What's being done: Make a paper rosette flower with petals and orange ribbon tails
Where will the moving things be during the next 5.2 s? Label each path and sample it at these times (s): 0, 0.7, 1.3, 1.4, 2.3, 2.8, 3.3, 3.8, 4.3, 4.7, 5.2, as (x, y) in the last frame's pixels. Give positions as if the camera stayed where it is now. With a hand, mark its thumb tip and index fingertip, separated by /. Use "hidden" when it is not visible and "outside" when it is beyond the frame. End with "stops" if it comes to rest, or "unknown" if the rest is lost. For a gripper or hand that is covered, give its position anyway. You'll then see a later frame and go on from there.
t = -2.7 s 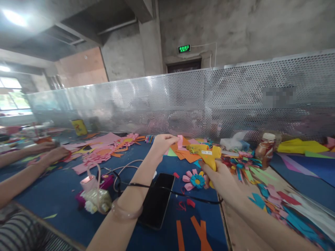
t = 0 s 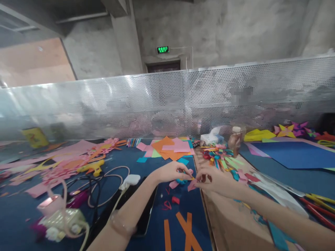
left hand: (191, 178)/(192, 178) (181, 186)/(181, 180) (181, 180)/(180, 181) (181, 181)/(180, 181) (183, 183)/(182, 184) (183, 185)/(183, 183) (180, 180)/(186, 182) (182, 182)/(187, 183) (180, 180)/(187, 183) (179, 181)/(187, 185) (179, 176)/(186, 178)

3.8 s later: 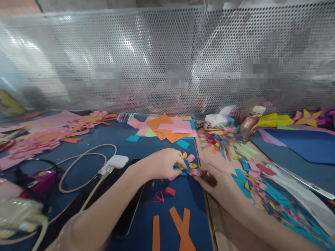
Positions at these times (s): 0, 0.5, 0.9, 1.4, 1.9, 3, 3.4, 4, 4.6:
pink paper petal: (195, 172) (195, 173) (195, 173) (195, 174) (197, 175) (204, 182) (202, 180) (200, 179) (200, 178)
left hand: (182, 171)/(188, 172) (180, 169)/(188, 172) (179, 170)/(188, 174) (178, 164)/(188, 166) (181, 157)/(180, 158) (186, 158)/(184, 157) (188, 160)/(188, 158) (190, 171)/(192, 174) (185, 179)/(190, 182)
right hand: (196, 174)/(196, 175) (196, 175)/(196, 176) (197, 176)/(196, 176) (197, 177)/(195, 174) (199, 179)/(196, 175) (213, 179)/(210, 174) (206, 176)/(206, 174) (201, 178)/(197, 177) (200, 178)/(197, 179)

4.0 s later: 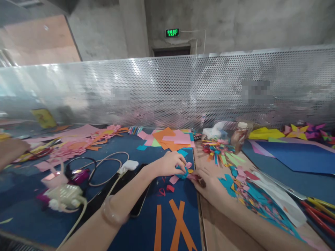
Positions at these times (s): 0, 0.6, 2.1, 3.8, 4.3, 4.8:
yellow hot glue gun: hidden hidden (110, 146) hidden (158, 115) (186, 154)
left hand: (185, 172)/(186, 175) (181, 178)/(185, 181) (168, 187)/(167, 187) unknown
right hand: (193, 178)/(190, 178) (192, 178)/(191, 180) (194, 177)/(190, 173) (204, 169)/(199, 163) (160, 121)/(149, 131) (189, 144)/(183, 146)

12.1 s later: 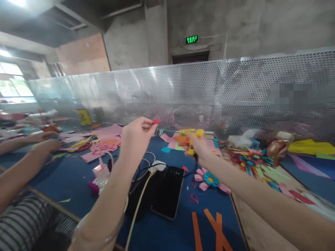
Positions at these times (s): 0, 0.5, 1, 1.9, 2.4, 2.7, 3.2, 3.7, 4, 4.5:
red paper petal: (155, 122) (119, 130) (163, 136) (211, 192) (206, 191) (205, 191) (204, 191) (204, 191) (203, 191) hidden
blue, pink and yellow paper rosette: (210, 180) (210, 180) (210, 180) (220, 178) (215, 182) stops
left hand: (157, 125)/(155, 125) (115, 134)/(112, 137) (162, 143)/(159, 139) (209, 195)/(207, 194) (206, 194)/(202, 195) (205, 195)/(201, 195) (205, 194)/(201, 194) (204, 193)/(201, 193) (204, 194)/(199, 191) (207, 199)/(207, 191)

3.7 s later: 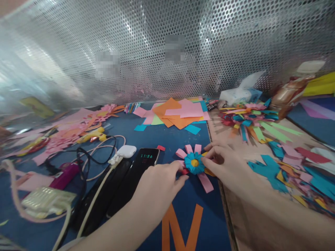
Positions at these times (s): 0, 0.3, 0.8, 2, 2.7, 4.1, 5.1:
left hand: (184, 175)/(181, 174) (184, 176)/(179, 172) (188, 183)/(190, 170) (184, 174)/(177, 172) (187, 179)/(190, 172) (186, 177)/(190, 172) (185, 175)/(180, 173)

